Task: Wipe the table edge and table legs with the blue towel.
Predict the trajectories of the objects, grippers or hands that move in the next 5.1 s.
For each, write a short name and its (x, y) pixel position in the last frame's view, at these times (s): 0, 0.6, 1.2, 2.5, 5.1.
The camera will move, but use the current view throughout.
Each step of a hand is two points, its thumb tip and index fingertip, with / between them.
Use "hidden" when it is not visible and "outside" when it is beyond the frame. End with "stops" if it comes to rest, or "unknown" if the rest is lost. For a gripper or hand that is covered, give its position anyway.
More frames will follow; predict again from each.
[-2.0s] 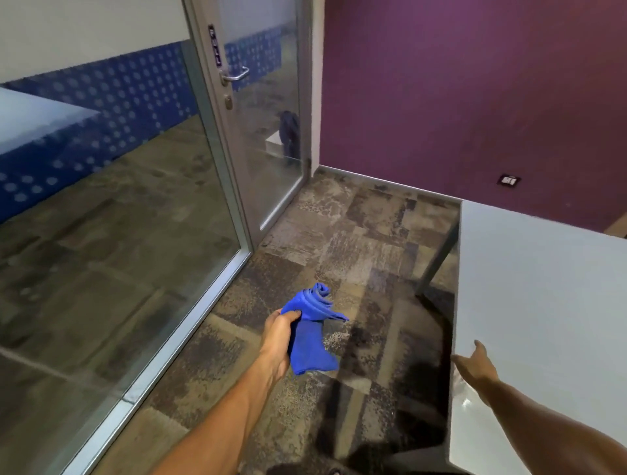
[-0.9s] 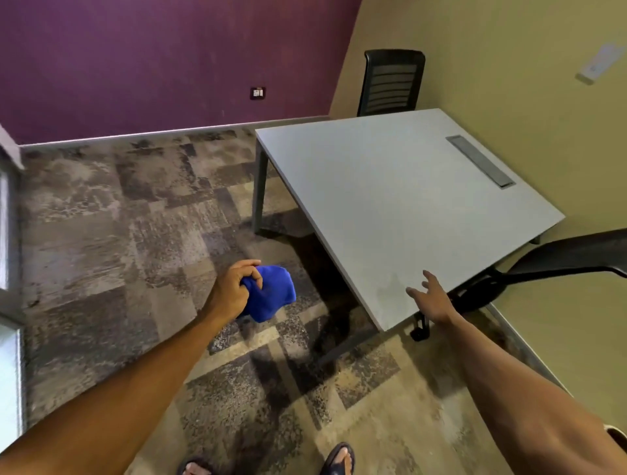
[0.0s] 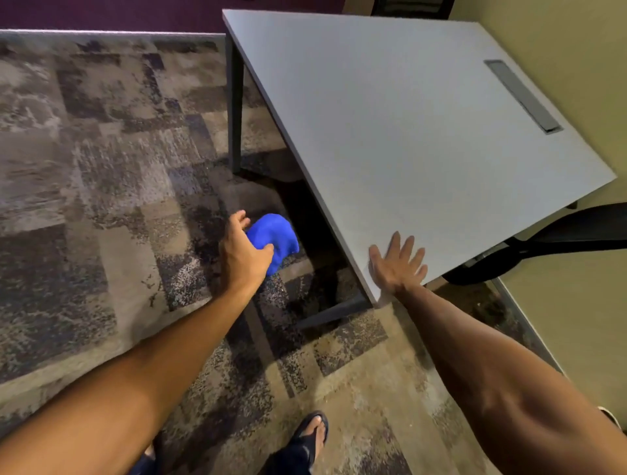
blue towel: (274, 240) (304, 217) (324, 203) (367, 297) (375, 310)
left hand: (266, 246)/(252, 223) (305, 227)/(302, 230) (337, 211)/(311, 198) (380, 322)/(369, 287) (375, 329)/(371, 322)
right hand: (374, 247)/(395, 235) (374, 243)/(397, 232) (400, 226)/(404, 215) (406, 223)/(433, 212) (398, 222)/(415, 216)

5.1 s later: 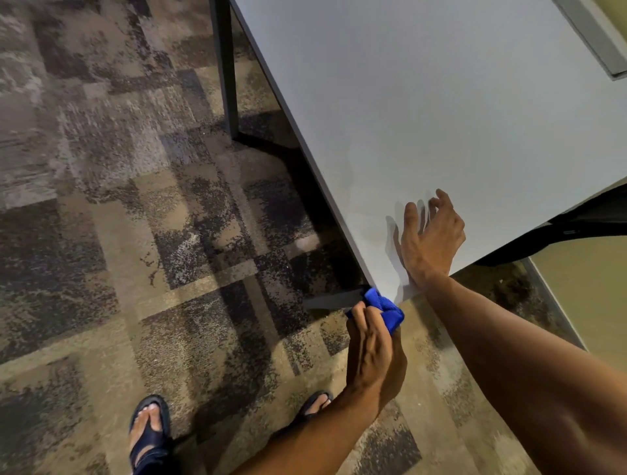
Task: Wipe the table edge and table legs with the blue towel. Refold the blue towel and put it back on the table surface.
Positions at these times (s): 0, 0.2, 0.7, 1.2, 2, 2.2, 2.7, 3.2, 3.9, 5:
blue towel: (382, 309) (387, 325) (370, 284) (384, 192) hidden hidden hidden outside outside outside
left hand: (381, 333)/(377, 323) (381, 341)/(383, 327) (372, 296)/(361, 290) (400, 182)/(356, 175) unknown
right hand: (414, 203)/(436, 194) (415, 204)/(435, 193) (435, 205)/(441, 199) (430, 157)/(429, 143) unknown

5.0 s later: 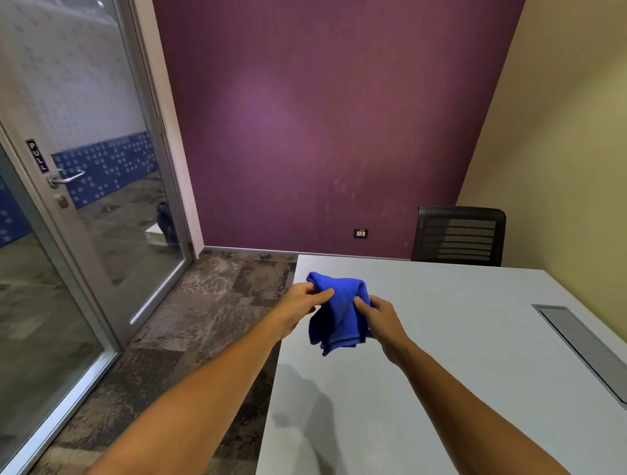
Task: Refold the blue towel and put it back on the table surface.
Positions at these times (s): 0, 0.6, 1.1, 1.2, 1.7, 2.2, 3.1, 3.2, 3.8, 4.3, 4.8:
blue towel: (338, 311) (339, 309) (344, 316) (341, 302) (346, 315) (344, 327) (359, 263) (353, 287) (369, 292) (359, 278) (342, 288)
left hand: (333, 290)/(333, 296) (335, 277)/(348, 277) (338, 261)/(348, 266) (331, 254)/(337, 261) (321, 272)/(326, 277) (322, 305)/(315, 286) (314, 259)/(317, 241) (305, 267)/(324, 257) (306, 282)/(331, 278) (305, 271)/(318, 264) (306, 272)/(315, 277)
right hand: (355, 299)/(353, 311) (360, 332)/(358, 300) (362, 317)/(358, 314) (368, 324)/(361, 318) (388, 300)/(371, 306) (378, 325)/(378, 324) (403, 271)/(402, 248) (402, 277)/(394, 259) (409, 282)/(404, 274) (398, 272)/(387, 267) (364, 280)/(364, 281)

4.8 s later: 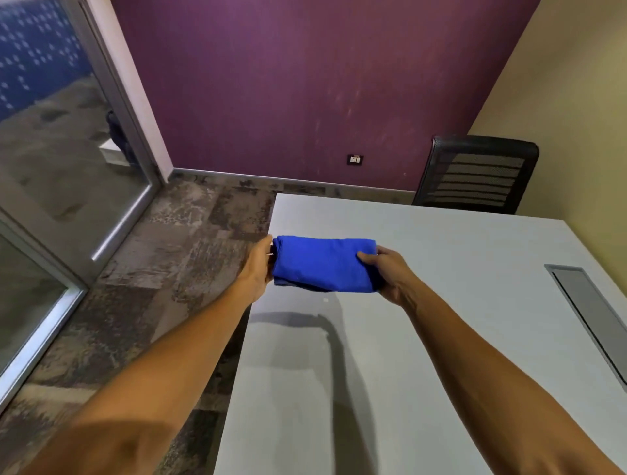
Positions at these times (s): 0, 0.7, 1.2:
blue towel: (325, 263) (314, 247) (316, 233)
left hand: (276, 241)/(289, 246) (283, 235)/(284, 235) (294, 227)/(293, 228)
right hand: (355, 255)/(355, 252) (340, 245)/(343, 242) (338, 232)/(338, 228)

